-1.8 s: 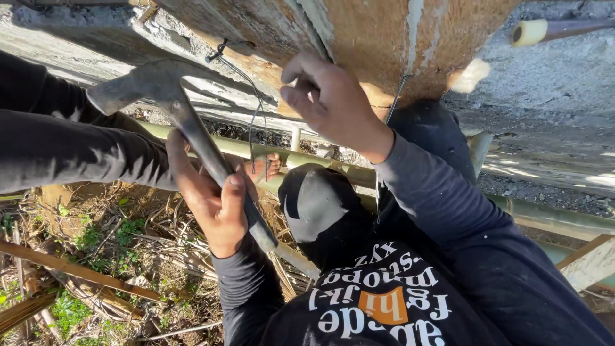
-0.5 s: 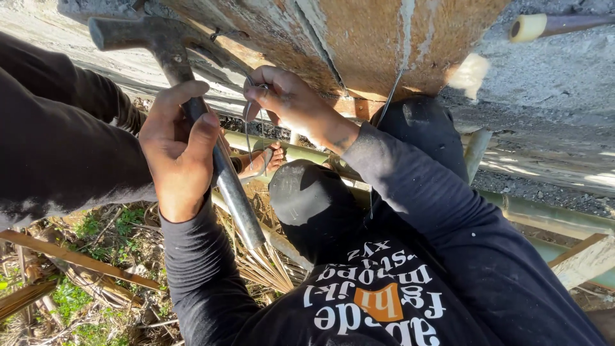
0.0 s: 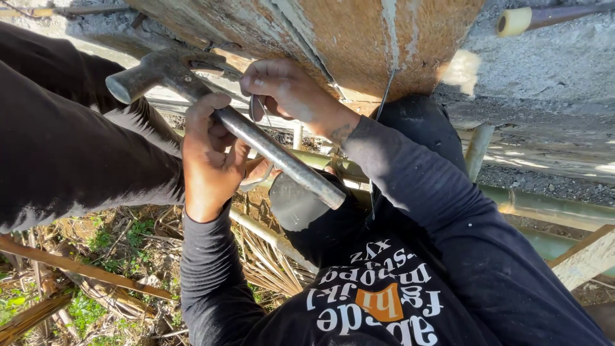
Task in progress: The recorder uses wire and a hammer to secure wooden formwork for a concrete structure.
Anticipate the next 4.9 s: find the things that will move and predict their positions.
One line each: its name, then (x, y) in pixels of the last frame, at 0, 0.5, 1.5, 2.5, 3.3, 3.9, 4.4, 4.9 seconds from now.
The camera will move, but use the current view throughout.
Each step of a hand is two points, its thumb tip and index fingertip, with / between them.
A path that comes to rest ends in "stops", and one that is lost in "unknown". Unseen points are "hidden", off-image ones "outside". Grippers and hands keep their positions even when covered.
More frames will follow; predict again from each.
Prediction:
claw hammer with metal pipe handle: (221, 113) (216, 115) (153, 43) (223, 155) (244, 133) (140, 100) (148, 61) (148, 59)
thin metal tie wire: (253, 96) (253, 93) (240, 93) (245, 85) (244, 84) (235, 91) (234, 90) (221, 97)
left hand: (246, 135)/(223, 97) (231, 115)/(222, 99) (156, 61)/(141, 29) (245, 142)/(231, 136) (259, 103)/(241, 109) (190, 88)/(175, 90) (120, 13)/outside unknown
right hand: (247, 81)/(246, 93) (249, 85)/(249, 95) (240, 101)/(250, 110) (247, 91)/(250, 102) (255, 77)/(251, 97) (240, 102)/(247, 95) (238, 109)/(242, 83) (227, 130)/(217, 91)

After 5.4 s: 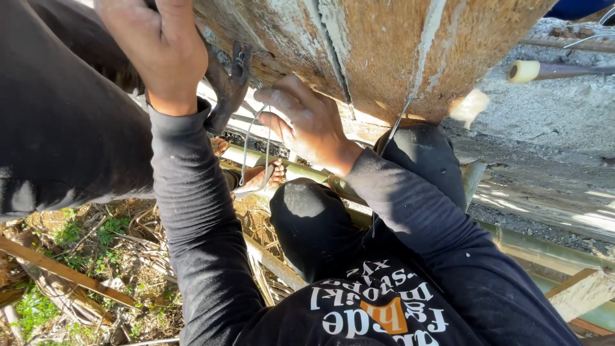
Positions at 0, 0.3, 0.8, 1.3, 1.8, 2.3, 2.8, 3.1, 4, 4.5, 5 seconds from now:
claw hammer with metal pipe handle: (200, 53) (236, 58) (237, 115) (226, 94) (230, 99) (229, 113) (233, 117) (236, 118) (239, 114) (243, 129) (240, 127)
thin metal tie wire: (266, 106) (266, 107) (270, 103) (273, 95) (269, 104) (282, 92) (270, 79) (256, 89) (252, 76) (218, 86) (227, 78)
left hand: outside (258, 71)/(224, 41) (284, 143)/(289, 129) (281, 159)/(287, 157) (265, 166)/(273, 163) (264, 179)/(274, 172) (277, 170)/(282, 172) (279, 178)/(285, 175) (294, 180)/(288, 173) (314, 179)/(301, 178) (284, 156)/(260, 154)
right hand: (256, 125)/(260, 97) (259, 121)/(260, 95) (277, 113)/(262, 99) (267, 100)/(261, 80) (267, 97)/(269, 84) (285, 106)/(284, 83) (279, 80)/(268, 68) (247, 87)/(257, 74) (252, 111)/(256, 104) (219, 99)/(220, 88) (241, 94)/(236, 88)

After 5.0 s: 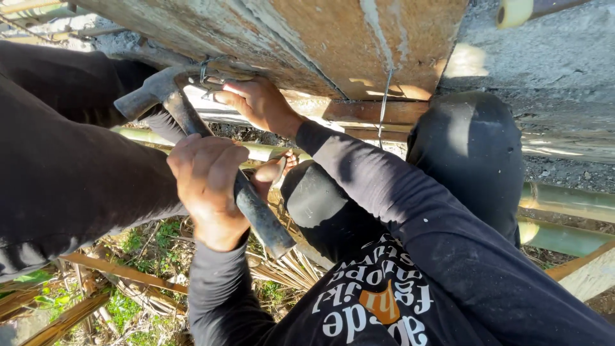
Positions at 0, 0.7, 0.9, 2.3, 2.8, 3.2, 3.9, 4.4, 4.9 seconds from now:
claw hammer with metal pipe handle: (202, 137) (174, 130) (148, 124) (122, 112) (139, 110) (116, 110) (171, 118) (218, 113) (213, 127)
left hand: (254, 158)/(228, 160) (119, 167)/(138, 169) outside/(64, 151) outside (32, 101)/(7, 92) (196, 106)/(186, 80) (219, 109)/(195, 72) (225, 105)/(197, 84) (225, 126)/(233, 104)
right hand: (223, 96)/(218, 90) (231, 90)/(224, 84) (233, 90)/(229, 81) (206, 101)/(203, 86) (204, 95)/(211, 105) (211, 102)/(215, 91) (214, 111)/(213, 74) (200, 117)/(229, 89) (222, 142)/(224, 103)

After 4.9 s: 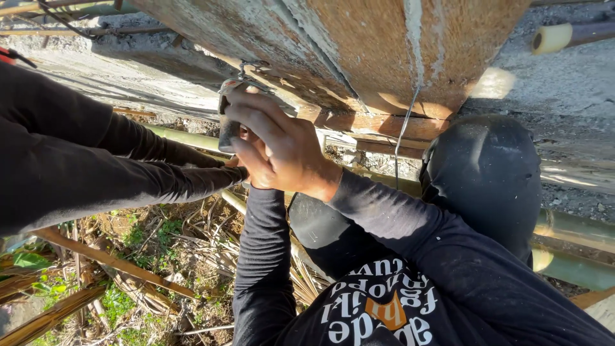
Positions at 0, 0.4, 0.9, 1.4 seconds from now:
claw hammer with metal pipe handle: (234, 125) (254, 122) (275, 125) (281, 133)
thin metal tie wire: (235, 80) (241, 77) (254, 79) (245, 80)
left hand: (244, 125)/(253, 105) (231, 108)/(244, 91) (210, 110)/(250, 93) (206, 111)/(239, 92)
right hand: (242, 140)/(249, 102) (295, 134)/(304, 155) (340, 170)/(330, 125) (390, 160)/(342, 120)

